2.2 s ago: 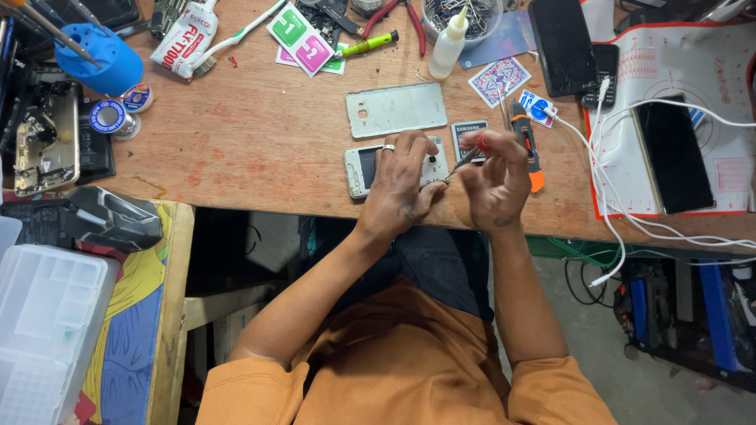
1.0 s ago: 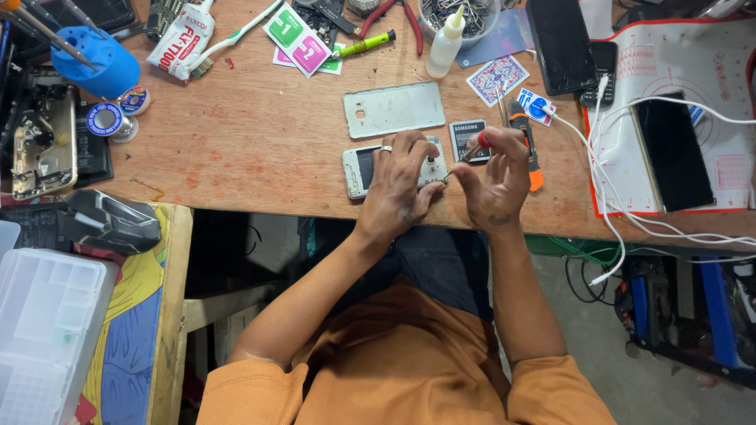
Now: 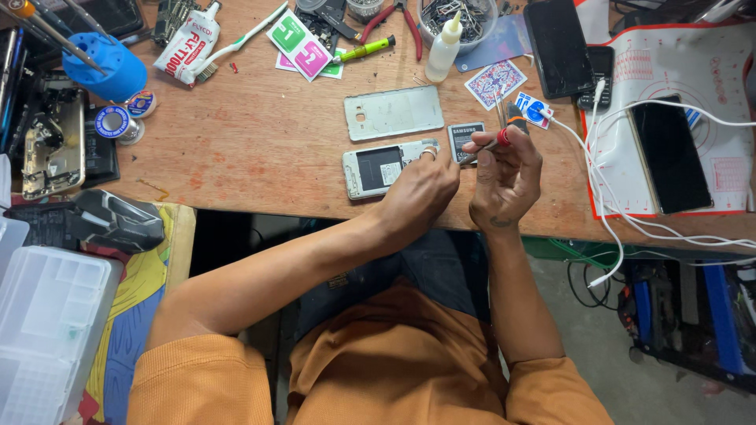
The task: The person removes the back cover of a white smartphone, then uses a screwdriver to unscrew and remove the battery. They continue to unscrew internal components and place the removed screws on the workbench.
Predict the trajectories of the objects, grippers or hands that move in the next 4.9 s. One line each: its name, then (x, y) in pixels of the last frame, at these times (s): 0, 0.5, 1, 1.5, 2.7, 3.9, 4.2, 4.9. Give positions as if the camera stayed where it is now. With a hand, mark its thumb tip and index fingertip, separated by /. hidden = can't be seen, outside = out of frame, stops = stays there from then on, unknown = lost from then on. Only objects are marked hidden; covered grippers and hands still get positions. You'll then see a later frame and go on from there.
red-capped precision screwdriver: (482, 151) (481, 149) (469, 149) (467, 147) (486, 108) (494, 125) (496, 126) (467, 135)
left hand: (435, 191)/(437, 182) (428, 187)/(437, 169) (417, 160)/(409, 157) (416, 173)/(405, 162) (406, 80)/(408, 75) (424, 171)/(438, 146) (424, 186)/(434, 159) (436, 178)/(440, 151)
right hand: (482, 154)/(512, 128) (481, 153)/(507, 128) (470, 153)/(493, 131) (466, 152)/(490, 128) (486, 109)/(526, 76) (495, 123)/(532, 92) (495, 124)/(532, 95) (466, 132)/(491, 105)

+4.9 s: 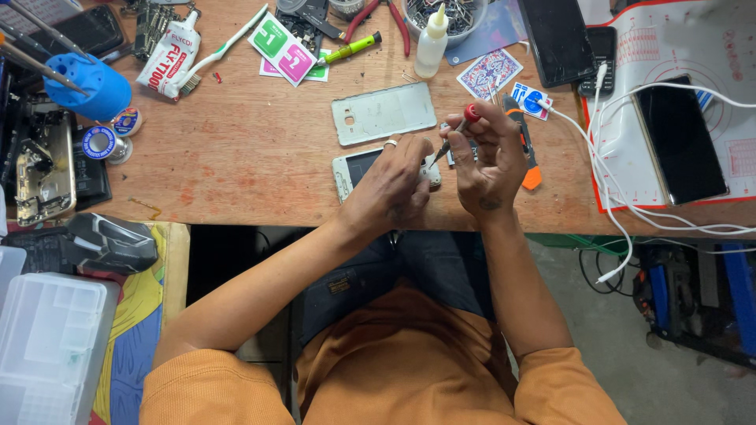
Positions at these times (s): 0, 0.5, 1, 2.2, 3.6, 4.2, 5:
red-capped precision screwdriver: (452, 137) (447, 140) (430, 144) (409, 141) (403, 137) stops
metal tweezers: (489, 108) (489, 108) (489, 108) (465, 143) (449, 163) (446, 161) (445, 159)
left hand: (424, 184)/(426, 155) (422, 185)/(426, 152) (430, 160)/(431, 142) (417, 157)/(414, 153) (414, 153)/(412, 151) stops
right hand: (452, 135)/(475, 105) (448, 141)/(469, 112) (440, 155)/(459, 111) (483, 150)/(481, 141) (467, 173)/(458, 159) (476, 161)/(455, 154) (469, 166)/(456, 153)

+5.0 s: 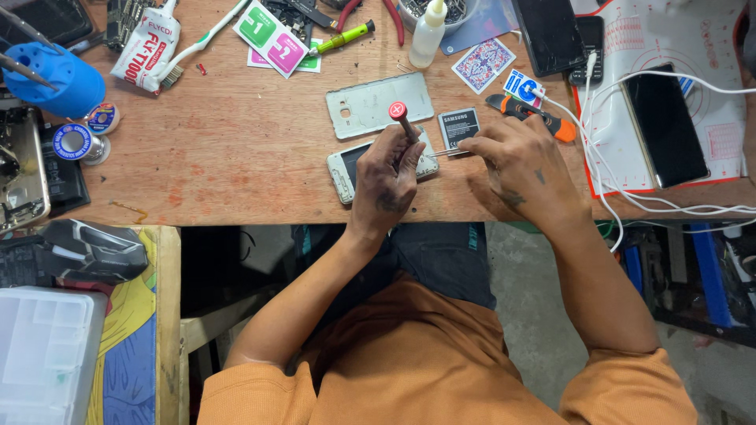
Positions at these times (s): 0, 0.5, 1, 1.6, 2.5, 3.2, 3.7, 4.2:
red-capped precision screwdriver: (409, 129) (413, 132) (416, 135) (421, 134) (423, 114) (419, 125) (412, 119) (407, 119)
left hand: (421, 145)/(418, 141) (424, 147)/(423, 138) (425, 149)/(425, 142) (428, 148)/(427, 138) (445, 141)/(430, 132) (448, 141)/(426, 144) (442, 132)/(425, 141) (437, 129)/(422, 137)
right hand: (478, 159)/(464, 146) (481, 142)/(458, 142) (483, 154)/(461, 147) (481, 156)/(460, 148) (478, 159)/(460, 151) (477, 175)/(462, 158) stops

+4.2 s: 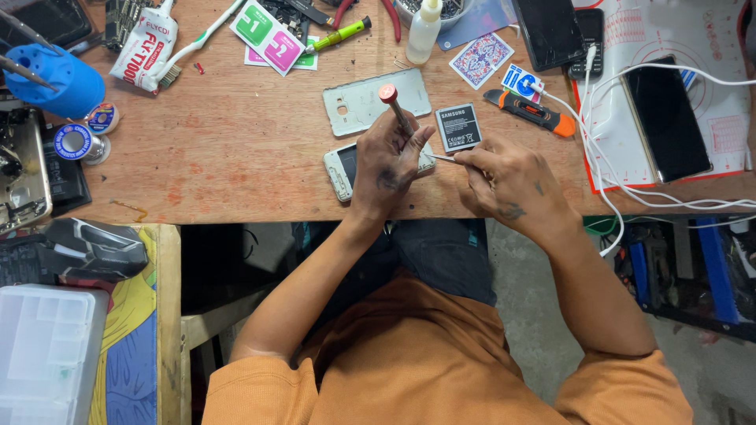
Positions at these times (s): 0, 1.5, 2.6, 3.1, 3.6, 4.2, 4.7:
metal tweezers: (451, 159) (443, 148) (446, 143) (446, 141) (442, 141) (440, 154) (443, 148)
right hand: (468, 171)/(458, 157) (468, 152)/(454, 150) (469, 145)/(451, 140) (471, 134)/(453, 134) (468, 134)/(452, 138) (468, 168)/(453, 158) (465, 174)/(457, 153)

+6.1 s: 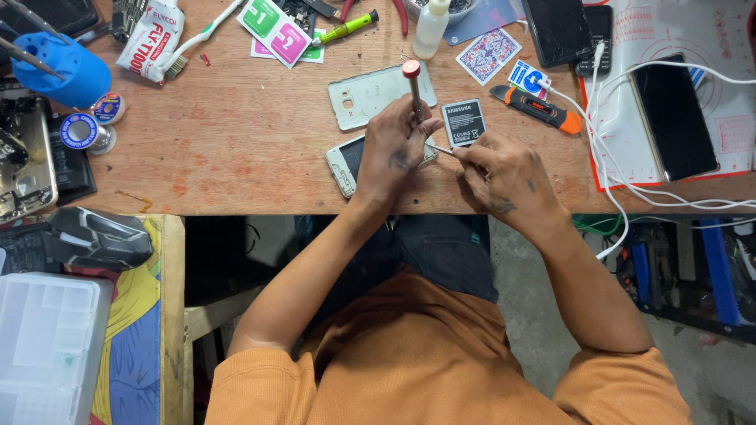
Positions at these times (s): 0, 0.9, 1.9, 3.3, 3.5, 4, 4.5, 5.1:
red-capped precision screwdriver: (416, 99) (412, 68) (423, 93) (422, 98) (419, 96) (411, 99) (413, 107) (409, 108)
left hand: (440, 119)/(425, 121) (425, 89)/(379, 8) (437, 114)/(420, 45) (425, 97)/(419, 51) (429, 93)/(422, 53) (415, 93)/(407, 56) (416, 100)/(410, 64) (412, 100)/(406, 66)
right hand: (464, 165)/(458, 153) (462, 165)/(460, 155) (462, 165)/(459, 156) (459, 169)/(457, 158) (457, 170)/(455, 157) (452, 178)/(451, 166) (455, 177)/(454, 165) (469, 165)/(459, 147)

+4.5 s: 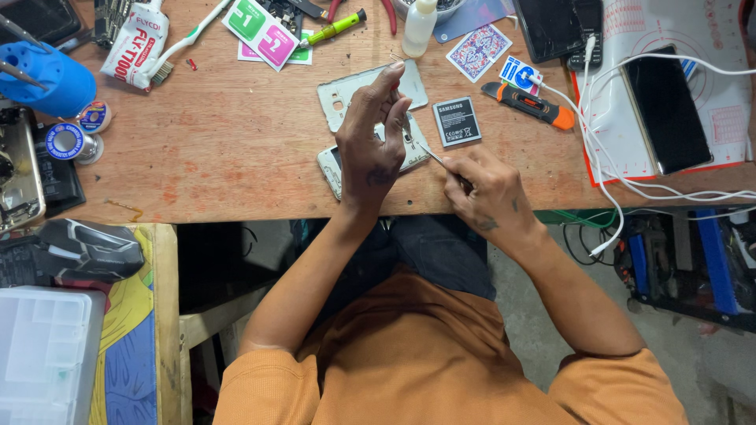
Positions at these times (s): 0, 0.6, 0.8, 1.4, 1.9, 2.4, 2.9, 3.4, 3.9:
metal tweezers: (443, 165) (443, 145) (442, 139) (438, 137) (440, 148) (437, 149) (442, 148) (453, 137) (459, 129)
left hand: (406, 101)/(398, 65) (402, 102)/(394, 67) (399, 100)/(392, 66) (398, 102)/(391, 65) (399, 101)/(390, 66) (398, 102)/(390, 66) (397, 100)/(388, 68) (403, 97)/(412, 78) (426, 110)/(424, 104)
right hand: (447, 177)/(446, 165) (461, 164)/(451, 147) (464, 138)/(446, 133) (461, 133)/(447, 131) (458, 169)/(445, 146) (456, 166)/(443, 149) (453, 157)/(446, 144) (463, 146)/(460, 131) (472, 141)/(467, 123)

